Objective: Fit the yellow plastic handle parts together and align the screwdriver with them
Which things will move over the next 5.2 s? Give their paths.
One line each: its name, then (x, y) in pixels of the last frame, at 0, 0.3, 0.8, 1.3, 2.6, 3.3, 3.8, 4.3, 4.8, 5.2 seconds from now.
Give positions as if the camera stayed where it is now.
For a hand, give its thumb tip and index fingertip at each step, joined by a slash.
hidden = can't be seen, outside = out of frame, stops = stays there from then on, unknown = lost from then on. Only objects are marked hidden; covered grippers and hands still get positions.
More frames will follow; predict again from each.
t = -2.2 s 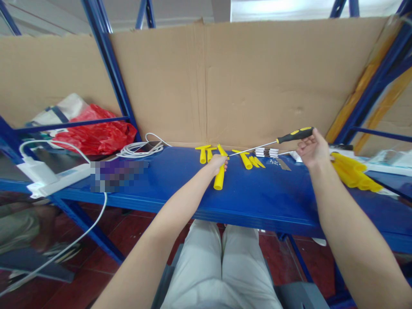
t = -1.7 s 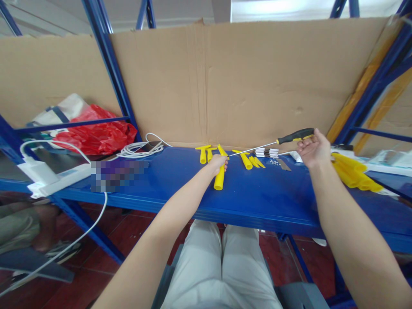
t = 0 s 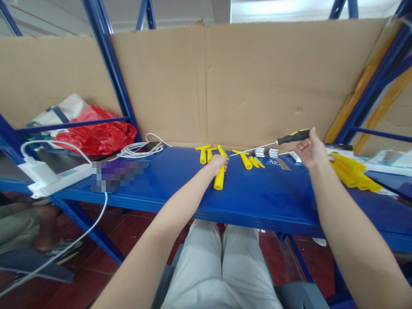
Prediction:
black and yellow screwdriver: (278, 142) (278, 143) (281, 144) hidden (245, 170) stops
yellow plastic T-shaped handle: (221, 170) (221, 170) (221, 170) (219, 167) (223, 168) (238, 151) stops
left hand: (227, 160)/(227, 158) (228, 160)/(227, 158) (228, 159)/(227, 157) (226, 156)/(225, 154) (228, 157)/(226, 149) (237, 160)/(246, 153) (237, 162)/(247, 156) (239, 163)/(248, 158) (240, 163)/(248, 157) (239, 163)/(245, 156)
right hand: (313, 123)/(311, 140) (312, 125)/(313, 142) (313, 133)/(315, 139) unknown

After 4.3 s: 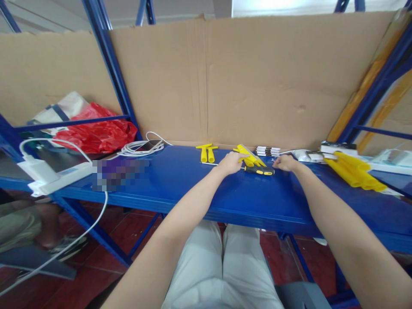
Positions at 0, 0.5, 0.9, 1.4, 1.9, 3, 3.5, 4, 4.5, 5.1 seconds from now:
yellow plastic T-shaped handle: (241, 152) (242, 151) (242, 151) (242, 150) (243, 150) (241, 152) (237, 151) (234, 163) (236, 164) (241, 166)
left hand: (239, 162)/(249, 156) (241, 162)/(250, 156) (240, 162)/(246, 155) (239, 161)/(245, 154) (240, 161)/(247, 152) (237, 165)/(250, 151) (237, 160)/(246, 144) (239, 158)/(236, 141) (243, 158)/(240, 143) (249, 162)/(248, 145)
right hand: (272, 166)/(273, 168) (254, 154)/(254, 155) (251, 156)/(250, 158) (250, 156)/(248, 157) (251, 155)/(250, 156) (252, 149)/(254, 155) (276, 153)/(273, 156) (283, 163)/(280, 165) stops

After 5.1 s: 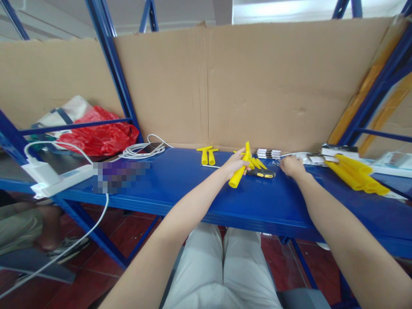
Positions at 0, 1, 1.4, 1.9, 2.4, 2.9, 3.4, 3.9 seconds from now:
left hand: (249, 164)/(249, 147) (253, 169)/(255, 152) (255, 167)/(256, 150) (253, 167)/(253, 151) (254, 169)/(254, 150) (254, 168)/(253, 150) (246, 162)/(244, 147) (240, 162)/(235, 149)
right hand: (283, 164)/(281, 167) (257, 151)/(257, 153) (257, 148)/(258, 150) (254, 150)/(255, 152) (252, 152)/(254, 153) (251, 150)/(256, 146) (253, 160)/(256, 159) (261, 179)/(262, 172)

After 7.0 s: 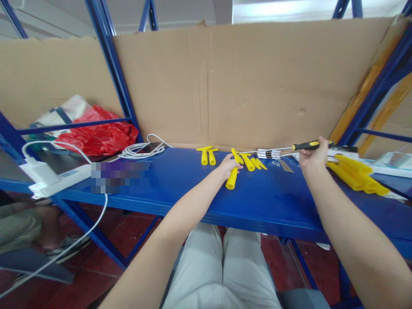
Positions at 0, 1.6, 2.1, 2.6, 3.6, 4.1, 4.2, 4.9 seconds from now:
black and yellow screwdriver: hidden (290, 154) (288, 145) (289, 140) (286, 141) (286, 142) (286, 142) (283, 143)
yellow plastic T-shaped handle: (234, 171) (233, 171) (230, 170) (230, 169) (229, 169) (228, 169) stops
left hand: (240, 166)/(236, 153) (238, 166)/(235, 153) (237, 165)/(232, 152) (236, 164)/(231, 152) (234, 165)/(230, 151) (235, 164)/(230, 151) (235, 164)/(230, 151) (230, 164)/(227, 150)

